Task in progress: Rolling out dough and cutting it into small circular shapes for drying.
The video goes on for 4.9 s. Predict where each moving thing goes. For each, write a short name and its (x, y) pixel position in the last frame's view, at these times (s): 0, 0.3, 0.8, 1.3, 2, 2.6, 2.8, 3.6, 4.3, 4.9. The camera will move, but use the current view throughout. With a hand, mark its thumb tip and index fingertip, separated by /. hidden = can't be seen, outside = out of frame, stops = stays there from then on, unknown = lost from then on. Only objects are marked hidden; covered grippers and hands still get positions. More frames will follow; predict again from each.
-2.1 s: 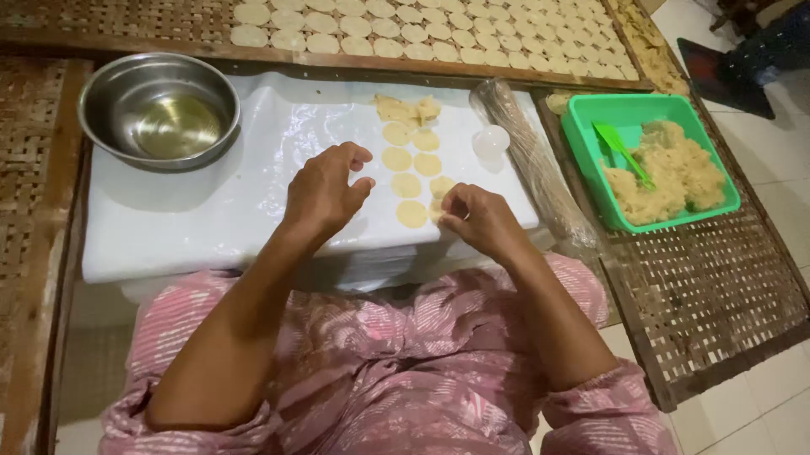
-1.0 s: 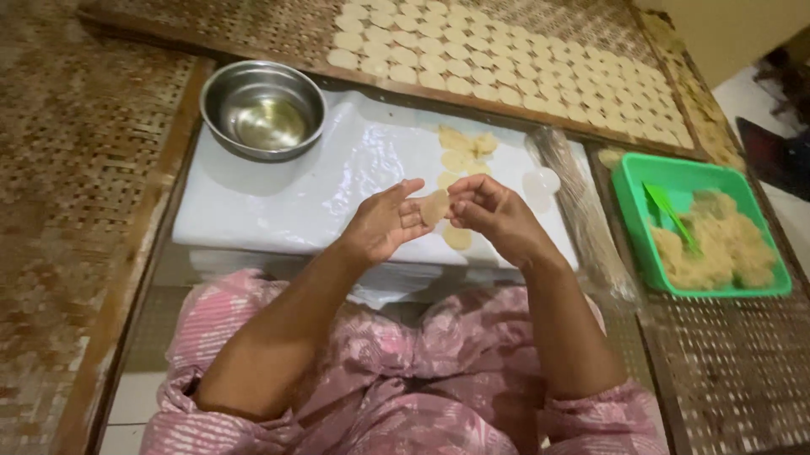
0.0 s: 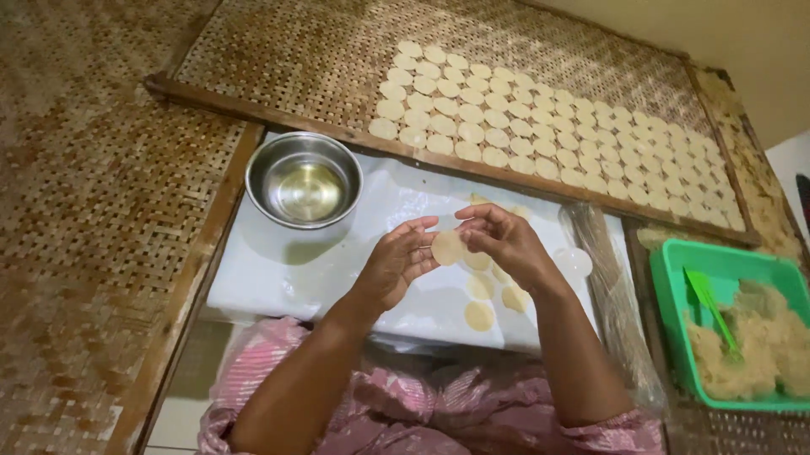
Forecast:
thin round dough disc: (447, 248) (443, 187) (346, 114) (344, 121) (351, 128) (347, 127) (345, 125) (340, 129) stops
left hand: (422, 232)/(433, 221) (408, 221)/(417, 210) (422, 235)/(436, 222) (405, 224)/(410, 208) (404, 226)/(415, 211) (404, 224)/(416, 211) (403, 224)/(415, 210) (401, 217)/(403, 204) (407, 220)/(410, 209) (403, 223)/(407, 211)
right hand: (467, 235)/(460, 218) (452, 174)/(445, 162) (357, 96)/(348, 87) (358, 111)/(351, 106) (364, 119)/(361, 113) (365, 128)/(359, 113) (360, 137)/(356, 118) (540, 234)/(548, 238) (502, 291)/(513, 277) (529, 292)/(528, 277)

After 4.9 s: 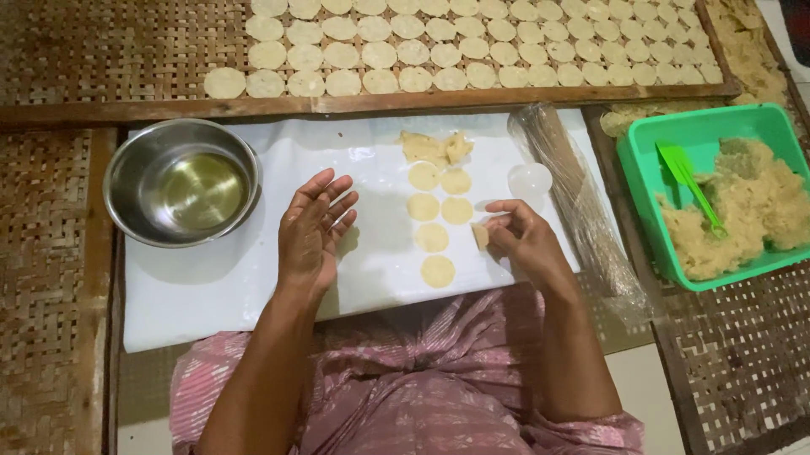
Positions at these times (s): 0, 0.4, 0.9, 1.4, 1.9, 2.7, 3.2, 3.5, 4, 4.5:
thin round dough disc: (480, 235) (479, 245) (384, 117) (210, 52) (226, 62) (208, 62) (194, 59) stops
thin round dough disc: (457, 211) (457, 211) (457, 211) (457, 211) (457, 211) (457, 211) (457, 211) (457, 211) (435, 216) (438, 221)
left hand: (325, 194)/(329, 176) (329, 199)/(334, 181) (316, 202)/(329, 181) (308, 209)/(321, 186) (308, 211)/(321, 188) (298, 207)/(314, 186) (293, 202)/(307, 180) (289, 204)/(298, 183) (294, 202)/(303, 181) (296, 205)/(303, 183)
right hand: (491, 230)/(488, 213) (490, 240)/(489, 220) (408, 95)/(407, 86) (213, 30)/(214, 12) (248, 51)/(246, 33) (245, 58)/(220, 45) (313, 78)/(295, 60) (444, 184)/(451, 174) (429, 228)/(438, 218) (443, 219)/(446, 204)

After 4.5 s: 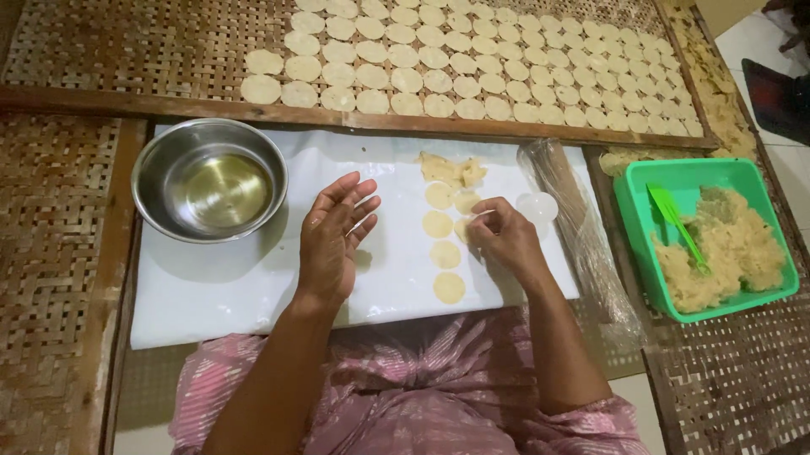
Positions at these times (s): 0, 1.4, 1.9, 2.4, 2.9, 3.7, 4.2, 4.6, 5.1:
thin round dough disc: (463, 229) (471, 178) (268, 20) (262, 17) (267, 21) (261, 20) (250, 19) stops
right hand: (474, 226)/(477, 212) (493, 169)/(490, 156) outside (290, 15)/(290, 7) (298, 20)/(297, 16) (295, 44)/(276, 22) (350, 39)/(338, 23) (482, 182)/(486, 177) (454, 203)/(459, 195)

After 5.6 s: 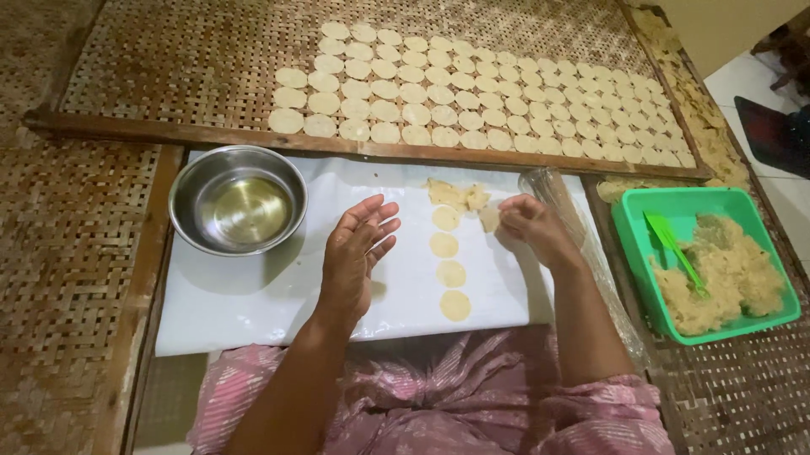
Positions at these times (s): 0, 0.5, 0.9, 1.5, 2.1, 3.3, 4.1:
thin round dough disc: (489, 219) (461, 145) (331, 62) (315, 59) stops
right hand: (504, 216)/(504, 211) (474, 133)/(477, 132) (325, 38)/(321, 32) (331, 50)/(331, 45) (337, 64)/(332, 56) (331, 50)/(331, 49) (338, 58)/(333, 59)

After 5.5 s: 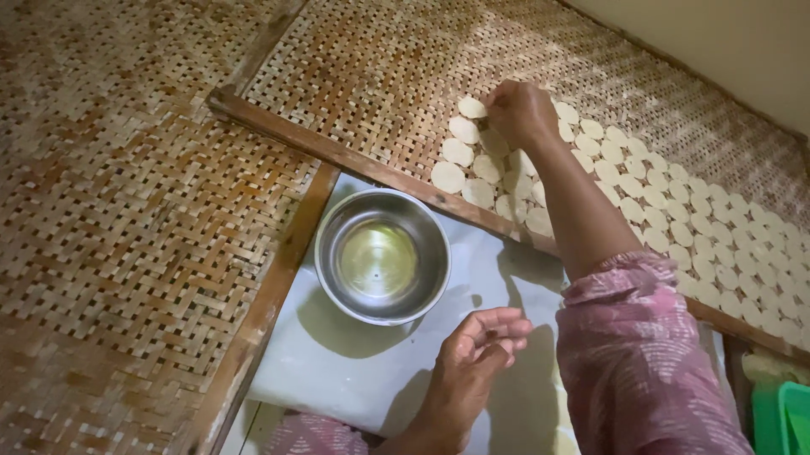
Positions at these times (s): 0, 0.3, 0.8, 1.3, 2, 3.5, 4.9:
thin round dough disc: hidden hidden hidden hidden hidden (552, 366) (595, 328)
right hand: (493, 109)/(489, 104) (488, 108)/(485, 108) (490, 118)/(494, 110) (490, 106)/(486, 105) (491, 107)/(483, 109) (576, 357)/(581, 350) (625, 323)/(625, 317)

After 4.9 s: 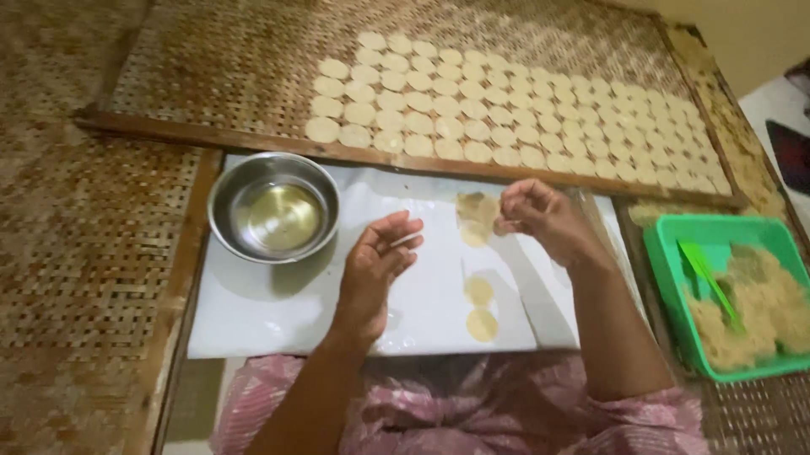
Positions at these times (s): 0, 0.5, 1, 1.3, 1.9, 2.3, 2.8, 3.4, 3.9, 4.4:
thin round dough disc: (489, 215) (365, 41) (337, 42) (341, 45) (337, 41) (336, 41) (334, 51) stops
thin round dough disc: (473, 234) (473, 234) (473, 234) (473, 234) (473, 234) (473, 234) (473, 234) (475, 241) (475, 235) (448, 242)
left hand: (406, 251)/(404, 217) (407, 255)/(409, 223) (402, 263)/(406, 229) (399, 263)/(405, 227) (404, 263)/(408, 229) (400, 260)/(407, 225) (389, 250)/(392, 218) (409, 256)/(408, 220) (410, 257)/(409, 224) (406, 246)/(420, 232)
right hand: (510, 203)/(510, 199) (369, 29)/(368, 25) (361, 23)/(352, 27) (364, 44)/(363, 38) (366, 43)/(348, 34) (352, 65)/(344, 44) (419, 92)/(411, 67) (475, 246)/(474, 228) (482, 240)/(481, 220) (477, 236)/(467, 215)

